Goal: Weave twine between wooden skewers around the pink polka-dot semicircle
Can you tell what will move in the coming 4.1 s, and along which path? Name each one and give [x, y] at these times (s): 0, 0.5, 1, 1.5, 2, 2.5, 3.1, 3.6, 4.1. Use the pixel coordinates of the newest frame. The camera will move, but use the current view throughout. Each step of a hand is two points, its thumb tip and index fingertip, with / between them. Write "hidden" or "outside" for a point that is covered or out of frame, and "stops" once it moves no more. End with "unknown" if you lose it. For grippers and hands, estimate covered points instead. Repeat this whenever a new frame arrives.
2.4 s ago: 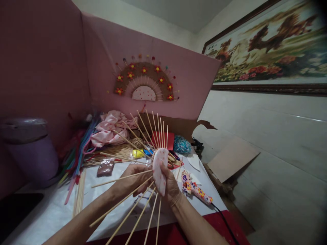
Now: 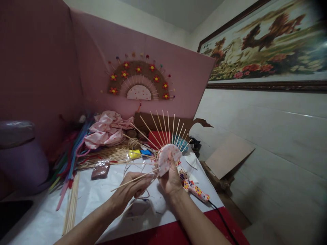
pink polka-dot semicircle with wooden skewers: [167, 157] [179, 151] [186, 149] [197, 150] [185, 151] [181, 149] [177, 154] [174, 153] [170, 155]
pink twine: [141, 174] [142, 168] [144, 167] [146, 173] [164, 184] [162, 185] [162, 187] [159, 190] [151, 200]
left hand: [151, 179]/[154, 187] [149, 178]/[153, 182] [140, 175]/[144, 173] [146, 183]/[145, 188] [151, 214]/[164, 198] [161, 207]/[161, 205] [164, 163]/[165, 164] [158, 167]/[155, 168] [157, 165]/[157, 170]
right hand: [169, 154]/[163, 154] [181, 149]/[174, 147] [186, 148]/[184, 144] [195, 149]/[193, 148] [187, 150]/[178, 151] [185, 150]/[172, 151] [181, 153]/[170, 153] [178, 154]/[164, 158] [177, 155]/[164, 154]

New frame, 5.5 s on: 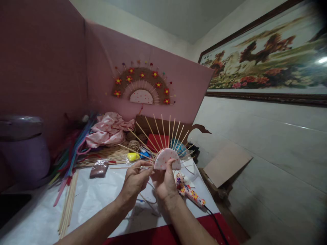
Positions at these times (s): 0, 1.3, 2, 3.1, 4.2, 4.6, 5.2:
pink polka-dot semicircle with wooden skewers: [167, 158] [167, 159] [168, 159] [166, 160] [162, 158] stops
pink twine: [147, 199] [149, 186] [148, 185] [148, 180] [138, 183] [139, 184] [136, 182]
left hand: [154, 166]/[151, 166] [154, 168]/[152, 167] [152, 167]/[149, 169] [150, 169]/[147, 171] [144, 166]/[140, 168] [146, 167]/[145, 170] [144, 163]/[143, 166]
right hand: [173, 157]/[161, 156] [171, 159]/[162, 157] [170, 159]/[163, 157] [163, 160]/[157, 162] [162, 157]/[151, 159] [161, 157]/[150, 161] [157, 159]/[151, 164]

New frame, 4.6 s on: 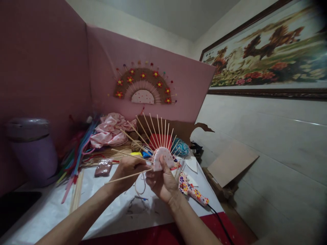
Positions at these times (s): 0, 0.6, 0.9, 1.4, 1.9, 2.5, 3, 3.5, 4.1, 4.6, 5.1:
pink polka-dot semicircle with wooden skewers: [162, 157] [163, 158] [163, 159] [162, 159] [162, 160] [169, 158] [167, 158] [168, 158] [164, 158] [154, 163] [161, 160]
pink twine: [142, 182] [139, 180] [139, 177] [139, 177] [139, 177] [132, 170] [131, 156] [123, 167] [138, 165] [140, 167] [143, 169]
left hand: [149, 166]/[147, 168] [146, 162]/[146, 165] [144, 159]/[145, 163] [142, 160]/[143, 163] [142, 160]/[142, 164] [131, 153]/[133, 153] [118, 144]/[118, 145] [118, 145]/[118, 147] [122, 156]/[124, 158] unknown
right hand: [163, 156]/[152, 160] [159, 158]/[154, 163] [158, 159]/[152, 163] [158, 159]/[154, 163] [157, 159]/[151, 164] [163, 157]/[162, 163] [161, 158]/[159, 162] [162, 158]/[160, 162] [160, 159]/[157, 163] [151, 166]/[143, 170] [158, 160]/[152, 164]

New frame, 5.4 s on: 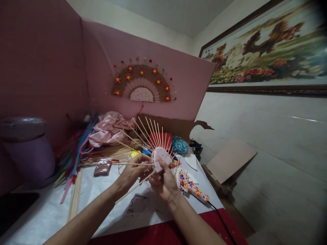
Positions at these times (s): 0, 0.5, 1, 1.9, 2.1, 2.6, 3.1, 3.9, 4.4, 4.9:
pink polka-dot semicircle with wooden skewers: [161, 158] [162, 159] [164, 159] [167, 158] [166, 158] [166, 157] [167, 157] [167, 157] [167, 156] [165, 158]
pink twine: [148, 165] [152, 162] [149, 164] [144, 159] [142, 160] [136, 162] [136, 161] [138, 159] [136, 159] [145, 170]
left hand: [151, 163]/[152, 162] [152, 166]/[153, 166] [151, 166]/[152, 169] [154, 167]/[156, 166] [155, 168]/[156, 167] [153, 171]/[159, 167] [153, 169]/[158, 166] [153, 167]/[156, 168] [153, 170]/[157, 167] [145, 166]/[152, 163]
right hand: [159, 158]/[153, 163] [161, 159]/[155, 163] [159, 159]/[158, 164] [165, 156]/[159, 161] [164, 156]/[158, 162] [166, 155]/[159, 161] [167, 156]/[159, 161] [166, 158]/[157, 156] [168, 157]/[159, 155] [165, 156]/[155, 157]

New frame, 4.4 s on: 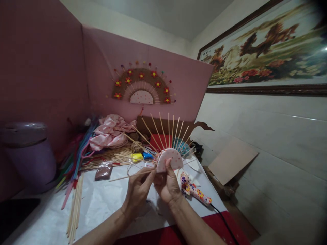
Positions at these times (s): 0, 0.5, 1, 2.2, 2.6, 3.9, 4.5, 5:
pink polka-dot semicircle with wooden skewers: [169, 159] [166, 160] [162, 161] [164, 160] [164, 160] [160, 161] [149, 171] [155, 165]
pink twine: [137, 162] [146, 173] [145, 174] [134, 156] [134, 157] hidden hidden [144, 169]
left hand: [155, 173]/[158, 170] [147, 169]/[153, 166] [146, 167]/[151, 167] [112, 147]/[115, 144] [113, 146]/[116, 143] unknown
right hand: [169, 159]/[160, 158] [166, 158]/[156, 159] [162, 160]/[153, 165] [160, 161]/[156, 166] [160, 161]/[155, 167] [157, 163]/[148, 166] [149, 173]/[140, 176] [154, 166]/[146, 169]

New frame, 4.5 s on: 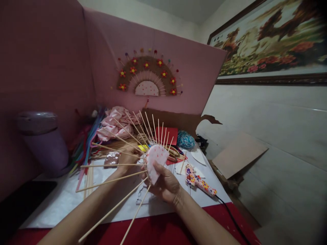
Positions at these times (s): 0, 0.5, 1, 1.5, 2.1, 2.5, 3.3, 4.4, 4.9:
pink polka-dot semicircle with wooden skewers: [155, 161] [161, 155] [163, 154] [161, 156] [164, 156] [164, 156] [166, 155] [167, 153] [166, 157]
pink twine: hidden [150, 159] [152, 158] [150, 160] [155, 157] [156, 157] [159, 156] [151, 166] [151, 164]
right hand: [155, 163]/[146, 165] [160, 157]/[152, 159] [162, 155]/[154, 158] [160, 158]/[152, 160] [163, 156]/[159, 164] [164, 156]/[162, 166] [167, 154]/[160, 161] [166, 155]/[161, 154] [165, 163]/[159, 157]

